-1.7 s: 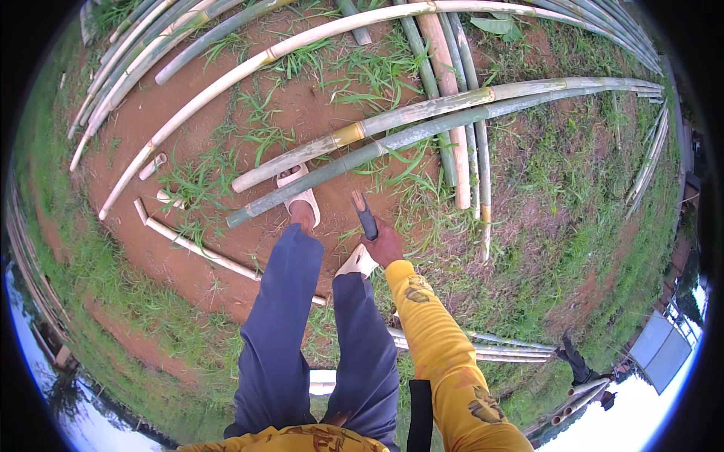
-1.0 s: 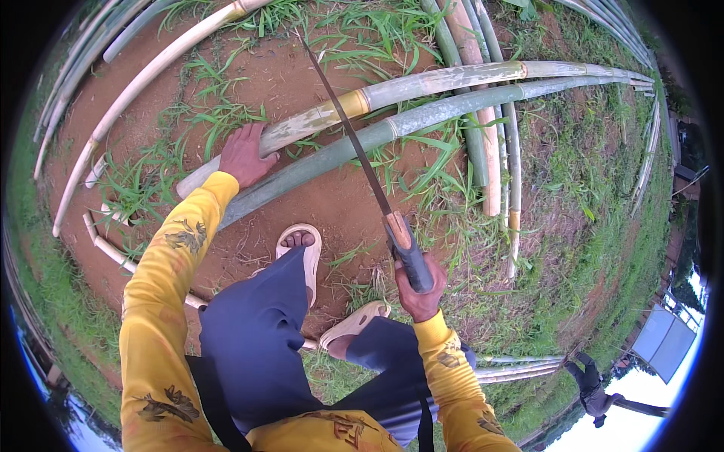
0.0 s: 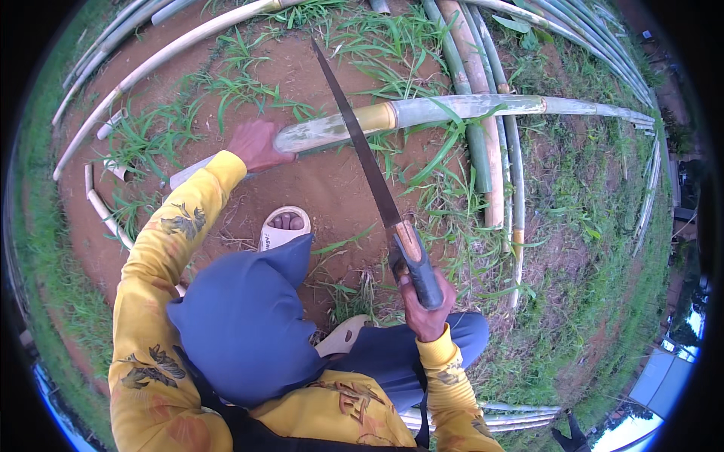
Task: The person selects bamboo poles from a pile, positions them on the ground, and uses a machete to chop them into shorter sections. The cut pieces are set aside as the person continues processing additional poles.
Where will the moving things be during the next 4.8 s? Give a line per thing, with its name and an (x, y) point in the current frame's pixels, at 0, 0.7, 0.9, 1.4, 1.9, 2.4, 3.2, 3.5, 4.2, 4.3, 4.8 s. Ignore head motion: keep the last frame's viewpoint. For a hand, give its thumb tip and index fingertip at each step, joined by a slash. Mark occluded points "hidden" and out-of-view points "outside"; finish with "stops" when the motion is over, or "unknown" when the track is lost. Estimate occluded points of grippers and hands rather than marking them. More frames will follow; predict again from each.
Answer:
hand saw: (377, 181) (373, 184) (376, 200) (387, 225) (382, 223) (379, 228) (366, 189) (515, 161) (475, 209) (478, 207) (469, 202)
pale bamboo pole with yellow band: (469, 106) (474, 113) (469, 111) (476, 120) (474, 112) (472, 103) (466, 109) stops
left hand: (290, 153)/(281, 131) (304, 170)/(285, 137) (301, 167)/(283, 136) (306, 174)/(285, 149) (299, 165)/(284, 141) (297, 154)/(281, 133) (302, 154)/(292, 134) (191, 174)/(177, 167) (135, 224)/(132, 227) (133, 217)/(132, 219) (117, 168)/(116, 173)
right hand: (404, 280)/(413, 279) (401, 296)/(411, 295) (400, 307)/(409, 305) (413, 333)/(418, 325) (399, 321)/(408, 317) (378, 288)/(388, 289) (395, 292)/(405, 291) (484, 274)/(496, 270) (425, 248)/(441, 231) (427, 249)/(438, 235) (453, 234)/(466, 227)

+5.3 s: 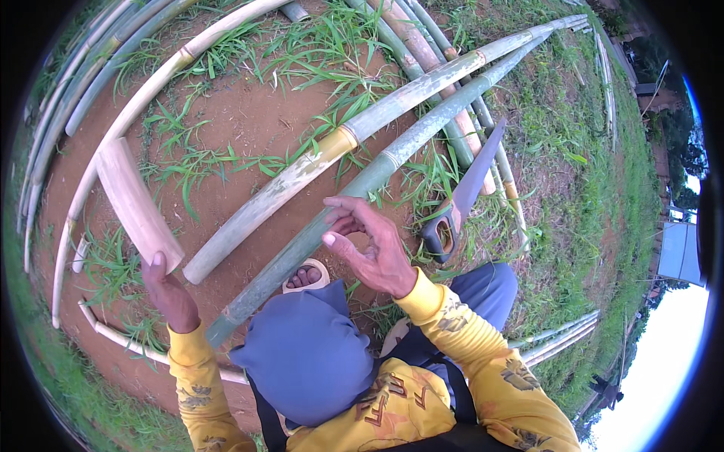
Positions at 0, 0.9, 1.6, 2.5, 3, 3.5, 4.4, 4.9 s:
pale bamboo pole with yellow band: (424, 86) (424, 86) (420, 76) (422, 89) (420, 82) (414, 83) (438, 57) (425, 85)
green bamboo pole: (402, 149) (402, 149) (402, 149) (402, 149) (421, 153) (404, 144) (391, 83) (357, 42)
short pale bamboo piece: (138, 206) (336, 146) (447, 137) (391, 74) stops
left hand: (153, 256)/(153, 237) (315, 184)/(311, 156) (260, 208)/(249, 177) (268, 219)/(256, 190) (275, 208)/(258, 186) (275, 201)/(256, 183) (255, 198)/(240, 173) (277, 211)/(261, 187)
right hand: (338, 232)/(340, 195) (354, 182)/(379, 153) (442, 156)/(459, 148) (447, 190)/(461, 192) (369, 184)/(384, 182) (406, 215)/(422, 210) (297, 185)/(298, 154) (427, 227)/(446, 215)

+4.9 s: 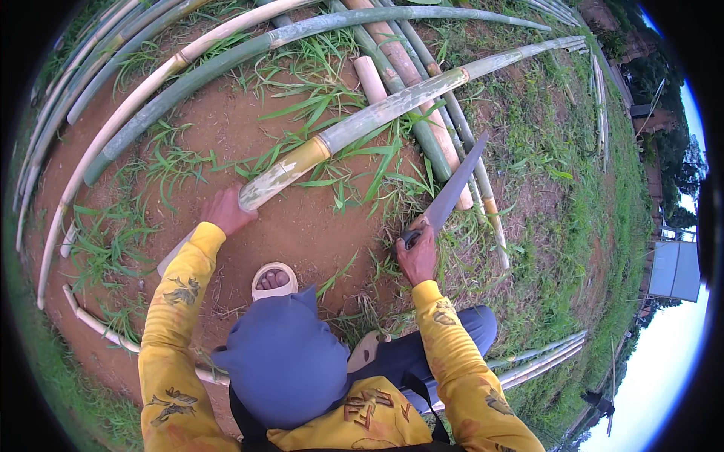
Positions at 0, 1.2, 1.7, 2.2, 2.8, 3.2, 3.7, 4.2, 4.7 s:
hand saw: (445, 201) (338, 227) (342, 241) (333, 237) (317, 219) (323, 233) (341, 252) (319, 213) (311, 203)
pale bamboo pole with yellow band: (407, 99) (387, 99) (386, 99) (383, 99) (381, 93) (382, 92) (386, 98) stops
left hand: (253, 215)/(241, 191) (245, 195)/(229, 175) (244, 197)/(229, 178) (245, 193)/(230, 178) (240, 190)/(227, 173) stops
right hand: (402, 240)/(422, 230) (380, 295)/(388, 290) (388, 315)/(397, 314) (369, 302)/(370, 292) (358, 290)/(356, 277) (356, 297)/(358, 290) (373, 316)/(371, 303) (362, 292)/(362, 285) (350, 275)/(349, 267)

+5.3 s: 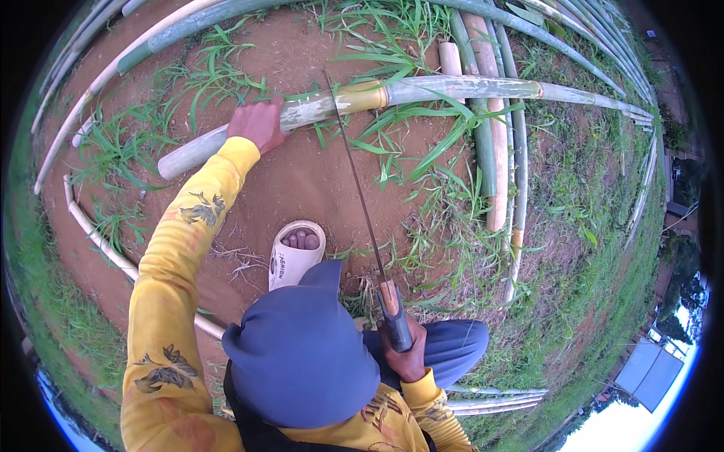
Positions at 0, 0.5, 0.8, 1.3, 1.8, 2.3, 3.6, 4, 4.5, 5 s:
hand saw: (370, 226) (369, 202) (372, 221) (360, 171) (364, 201) (376, 238) (363, 185) (357, 163) (358, 168) (367, 205)
right hand: (378, 306)/(381, 295) (379, 299)/(381, 288) (380, 306)/(382, 295) (373, 276)/(373, 265) (375, 293)/(377, 283) (387, 320)/(389, 309) (376, 283)/(380, 277) (363, 252)/(369, 249) (368, 259)/(371, 252) (379, 298)/(378, 287)

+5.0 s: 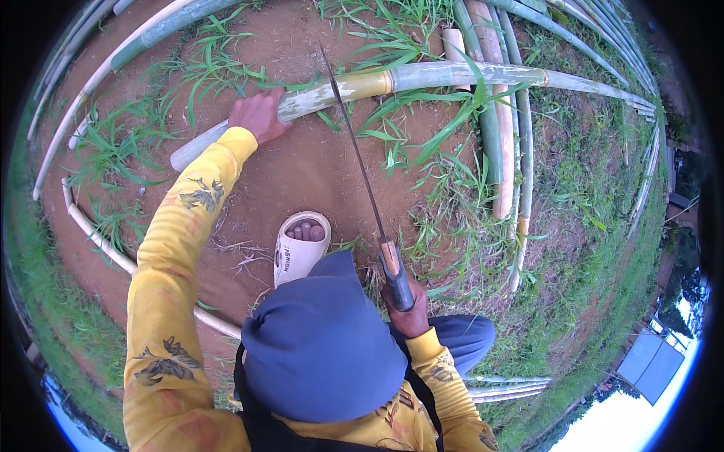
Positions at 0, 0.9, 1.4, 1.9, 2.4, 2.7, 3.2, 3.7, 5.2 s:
hand saw: (371, 198) (396, 228) (395, 238) (395, 236) (414, 259) (455, 208) (450, 206) (479, 235) (542, 243)
pale bamboo pole with yellow band: (473, 73) (478, 85) (478, 80) (488, 80) stops
pale mottled bamboo section: hidden hidden hidden (272, 118) (193, 141) (140, 227) (121, 250) stops
thin bamboo sliver: hidden hidden hidden (307, 108) (307, 108) (307, 108) (307, 108) (316, 96) (314, 126)
left hand: (288, 120)/(281, 91) (288, 139)/(282, 110) (289, 136)/(281, 113) (287, 127)/(273, 107) (211, 148)/(191, 125) (149, 203)/(124, 200) (257, 139)/(248, 127) (322, 109)/(320, 104) (310, 132)/(300, 141)
right hand: (384, 293)/(384, 282) (417, 324)/(420, 313) (421, 343)/(426, 333) (411, 335)/(417, 329) (443, 357)/(450, 352) (461, 331)/(464, 321) (460, 325)/(466, 311) (459, 342)/(463, 336) (495, 342)/(491, 347)

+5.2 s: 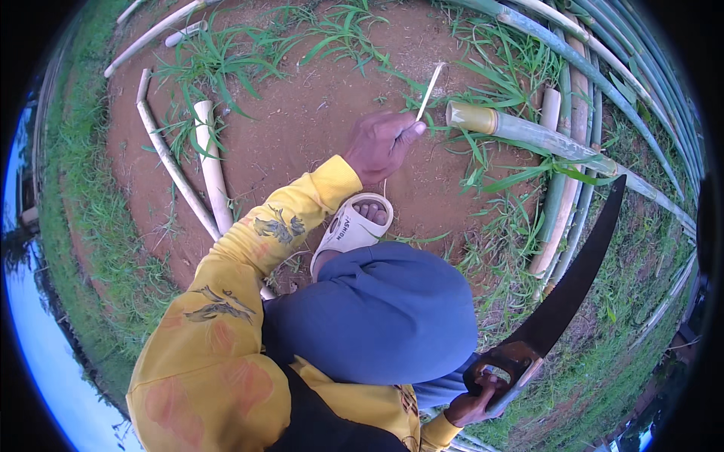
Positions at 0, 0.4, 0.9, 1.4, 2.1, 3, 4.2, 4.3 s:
hand saw: (566, 299) (571, 249) (574, 236) (576, 276) (580, 277) (548, 298) (528, 284) (529, 282)
green bamboo pole: (498, 11) (498, 11) (498, 11) (498, 11) (533, 21) (609, 49) (537, 106) (537, 103)
pale mottled bamboo section: (212, 167) (212, 167) (191, 165) (168, 145) (148, 127) stops
thin bamboo sliver: (414, 122) (252, 166) stops
left hand: (413, 125)/(399, 130) (204, 200)/(202, 200) (217, 185)/(204, 197) (209, 171)/(190, 173) (303, 12)/outside outside (282, 103)/(283, 77) (283, 99)/(285, 73)
right hand: (494, 376)/(489, 380) (521, 347)/(521, 347) (524, 336)/(523, 339) (529, 355)/(527, 358) (517, 351)/(518, 353) (504, 308)/(507, 312) (478, 296)/(481, 301) (479, 297)/(482, 303)

